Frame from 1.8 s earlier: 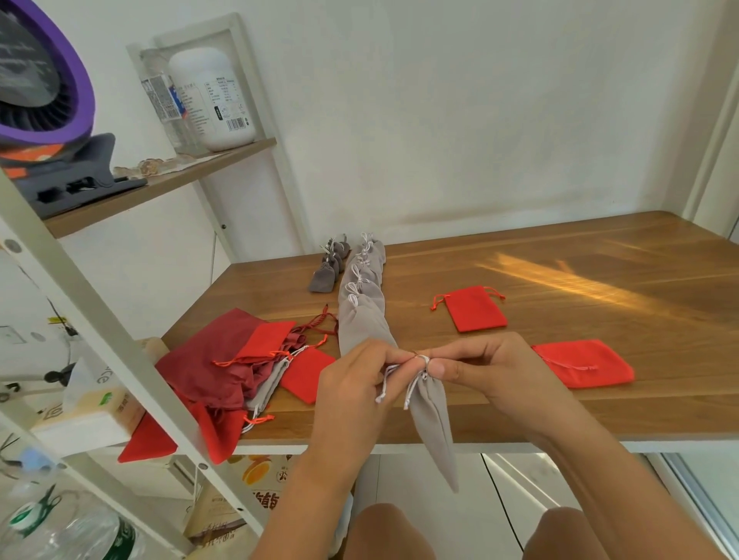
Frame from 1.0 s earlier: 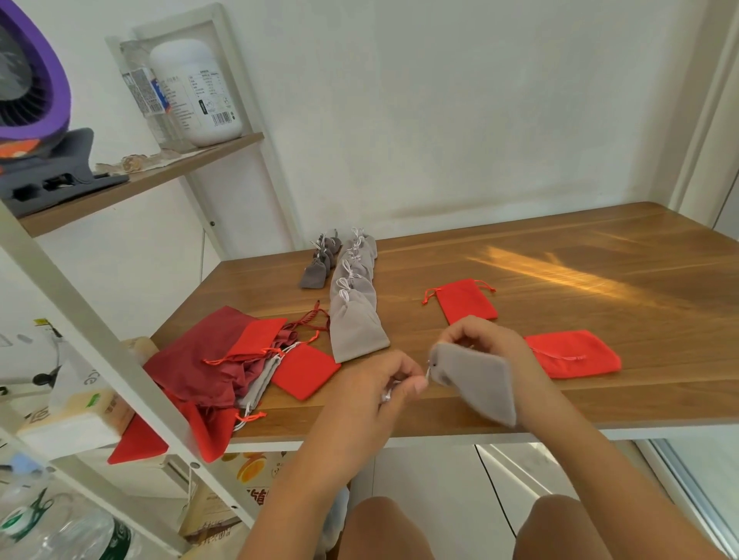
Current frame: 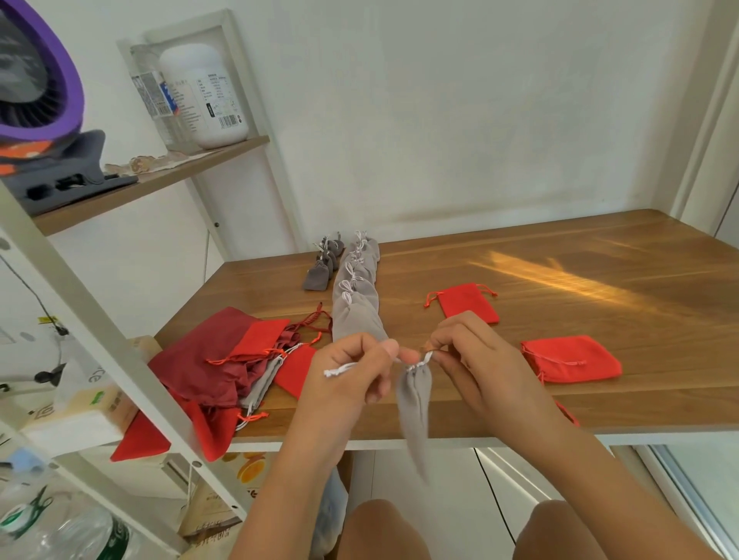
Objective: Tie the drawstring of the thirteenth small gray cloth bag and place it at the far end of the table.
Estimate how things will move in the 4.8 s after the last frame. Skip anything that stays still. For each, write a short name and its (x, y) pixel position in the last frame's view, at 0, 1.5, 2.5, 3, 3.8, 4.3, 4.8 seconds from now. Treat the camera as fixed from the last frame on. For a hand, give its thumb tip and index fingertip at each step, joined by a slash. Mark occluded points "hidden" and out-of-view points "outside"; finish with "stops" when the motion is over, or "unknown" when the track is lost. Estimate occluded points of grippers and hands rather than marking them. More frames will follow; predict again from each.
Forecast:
small gray drawstring bag: (415, 410) (421, 406) (433, 375) (444, 400) (401, 412) (398, 395) (357, 401)
left hand: (406, 342)/(394, 381) (409, 366)/(415, 380) (421, 348)/(426, 333) (418, 357)/(425, 352) (421, 349)/(421, 342) (409, 366)/(406, 369) (396, 365)/(398, 374)
right hand: (436, 347)/(432, 347) (417, 379)/(407, 370) (413, 356)/(421, 357) (415, 362)/(425, 362) (429, 362)/(461, 338) (434, 361)/(452, 350) (421, 350)/(416, 350)

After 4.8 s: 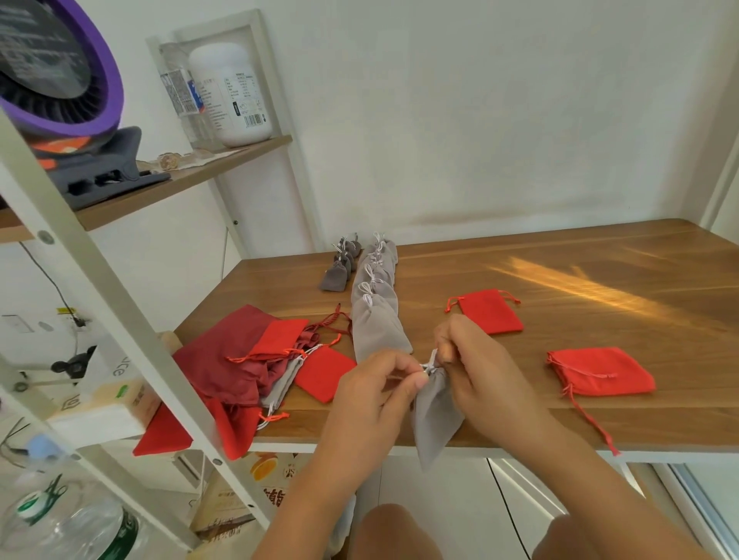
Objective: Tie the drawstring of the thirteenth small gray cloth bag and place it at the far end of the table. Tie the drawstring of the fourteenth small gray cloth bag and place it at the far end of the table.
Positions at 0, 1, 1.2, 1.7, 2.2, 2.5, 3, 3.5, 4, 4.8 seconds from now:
small gray drawstring bag: (435, 416) (369, 340) (370, 344) (355, 353) (365, 361) stops
small gray drawstring bag: (283, 382) (283, 382) (283, 382) (292, 366) (264, 309) (268, 276) (380, 364) (457, 422) (444, 400) (428, 360)
left hand: (425, 371)/(427, 380) (364, 343)/(368, 349) (364, 347)/(361, 355) (281, 371)/(280, 367) (265, 305)/(256, 324) (250, 270)/(249, 277) (370, 331)/(373, 338) (438, 370)/(440, 381) (385, 388)/(395, 393) (339, 327)/(350, 342)
right hand: (449, 356)/(447, 357) (386, 322)/(394, 318) (386, 353)/(396, 337) (379, 356)/(392, 336) (378, 368)/(376, 347) (378, 364)/(376, 346) (421, 331)/(411, 319) (474, 353)/(452, 343) (481, 323)/(456, 340) (491, 290)/(484, 309)

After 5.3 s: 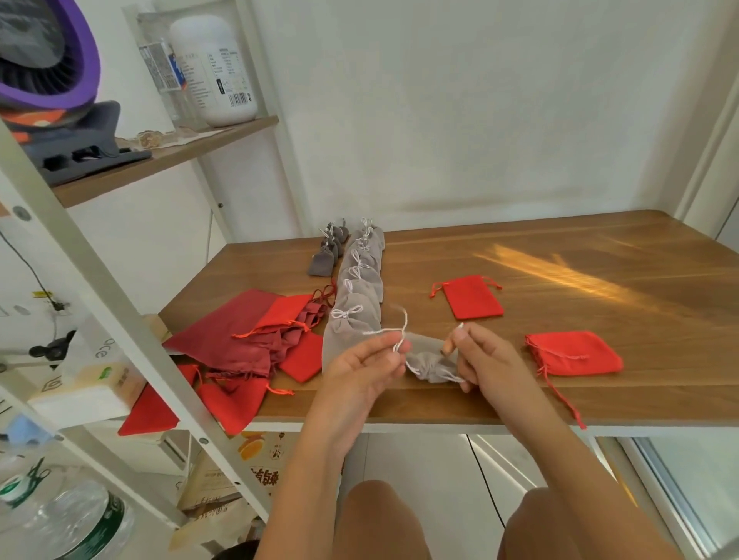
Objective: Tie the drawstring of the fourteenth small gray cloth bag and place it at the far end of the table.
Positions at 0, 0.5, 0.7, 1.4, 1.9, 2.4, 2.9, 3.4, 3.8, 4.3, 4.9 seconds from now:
small gray drawstring bag: (430, 359) (420, 375) (420, 380) (448, 387) (439, 382) (440, 369) (440, 369) (440, 343) (438, 349) (456, 390) (460, 419)
left hand: (397, 353)/(403, 335) (423, 355)/(432, 381) (426, 364)/(446, 372) (451, 374)/(461, 388) (432, 357)/(444, 364) (422, 350)/(436, 374) (412, 346)/(425, 354) (420, 363)/(432, 356) (423, 375)/(430, 367) (433, 369)/(439, 357) (437, 367)/(432, 357)
right hand: (457, 325)/(446, 352) (430, 354)/(413, 364) (420, 363)/(401, 360) (435, 341)/(411, 342) (445, 355)/(427, 351) (450, 364)/(438, 356) (453, 373)/(448, 371) (452, 383)/(448, 388) (450, 385)/(444, 381) (440, 393)/(442, 377) (442, 376)/(427, 350)

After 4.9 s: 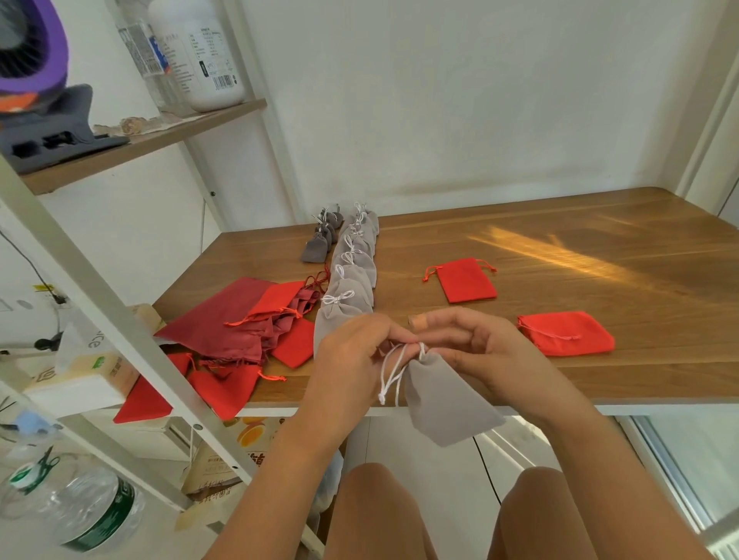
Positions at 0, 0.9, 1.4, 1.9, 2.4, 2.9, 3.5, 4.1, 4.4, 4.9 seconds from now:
small gray drawstring bag: (446, 401) (445, 368) (440, 350) (443, 355) (424, 353) (454, 381) (392, 400) (422, 415) (432, 423) (421, 411)
left hand: (423, 350)/(418, 339) (420, 343)/(410, 347) (411, 335)/(409, 340) (400, 331)/(399, 337) (387, 326)/(386, 335) (411, 350)/(399, 367) (384, 342)/(386, 354) (402, 361)/(410, 370) (424, 373)/(421, 383) (409, 346)/(414, 358)
right hand: (428, 359)/(414, 333) (451, 314)/(439, 317) (451, 309)/(445, 308) (444, 323)/(439, 323) (445, 314)/(446, 349) (460, 294)/(464, 325) (416, 337)/(404, 363) (417, 328)/(412, 354) (408, 326)/(429, 336) (396, 371)/(417, 343)

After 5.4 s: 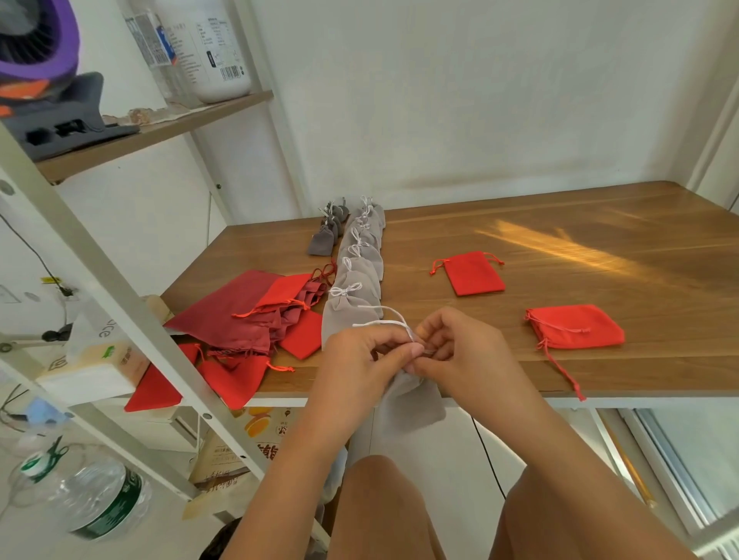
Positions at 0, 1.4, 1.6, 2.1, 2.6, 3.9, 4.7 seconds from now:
small gray drawstring bag: (412, 402) (428, 355) (427, 353) (431, 351) (431, 362) (417, 361) (413, 359)
left hand: (420, 347)/(426, 357) (401, 322)/(413, 313) (402, 318)/(408, 304) (412, 329)/(400, 289) (412, 327)/(392, 316) (407, 317)/(404, 300) (402, 311)/(400, 295)
right hand: (405, 362)/(414, 345) (411, 323)/(404, 303) (409, 322)/(406, 304) (423, 311)/(418, 307) (422, 321)/(416, 327) (412, 308)/(399, 313) (417, 308)/(401, 309)

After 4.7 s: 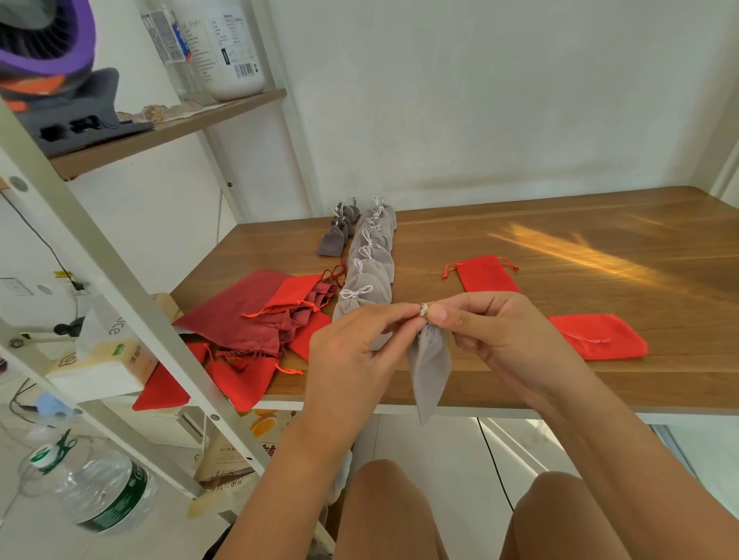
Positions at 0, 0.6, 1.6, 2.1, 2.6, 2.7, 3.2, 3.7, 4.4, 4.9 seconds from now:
small gray drawstring bag: (428, 367) (418, 335) (451, 359) (450, 358) (452, 357) (451, 356) (432, 363) (426, 384) (426, 364) (447, 367)
left hand: (418, 318)/(415, 301) (396, 299)/(393, 303) (431, 365)/(434, 374) (434, 369)/(446, 375) (444, 361)/(453, 340) (445, 350)/(454, 342) (435, 304)/(433, 339) (479, 334)/(462, 364) (438, 303)/(457, 334) (438, 308)/(454, 327)
right hand: (434, 315)/(416, 316) (437, 297)/(442, 291) (453, 326)/(455, 337) (448, 325)/(450, 335) (447, 323)/(446, 333) (446, 322)/(447, 333) (472, 312)/(465, 319) (444, 309)/(438, 313) (444, 337)/(427, 298) (435, 327)/(445, 320)

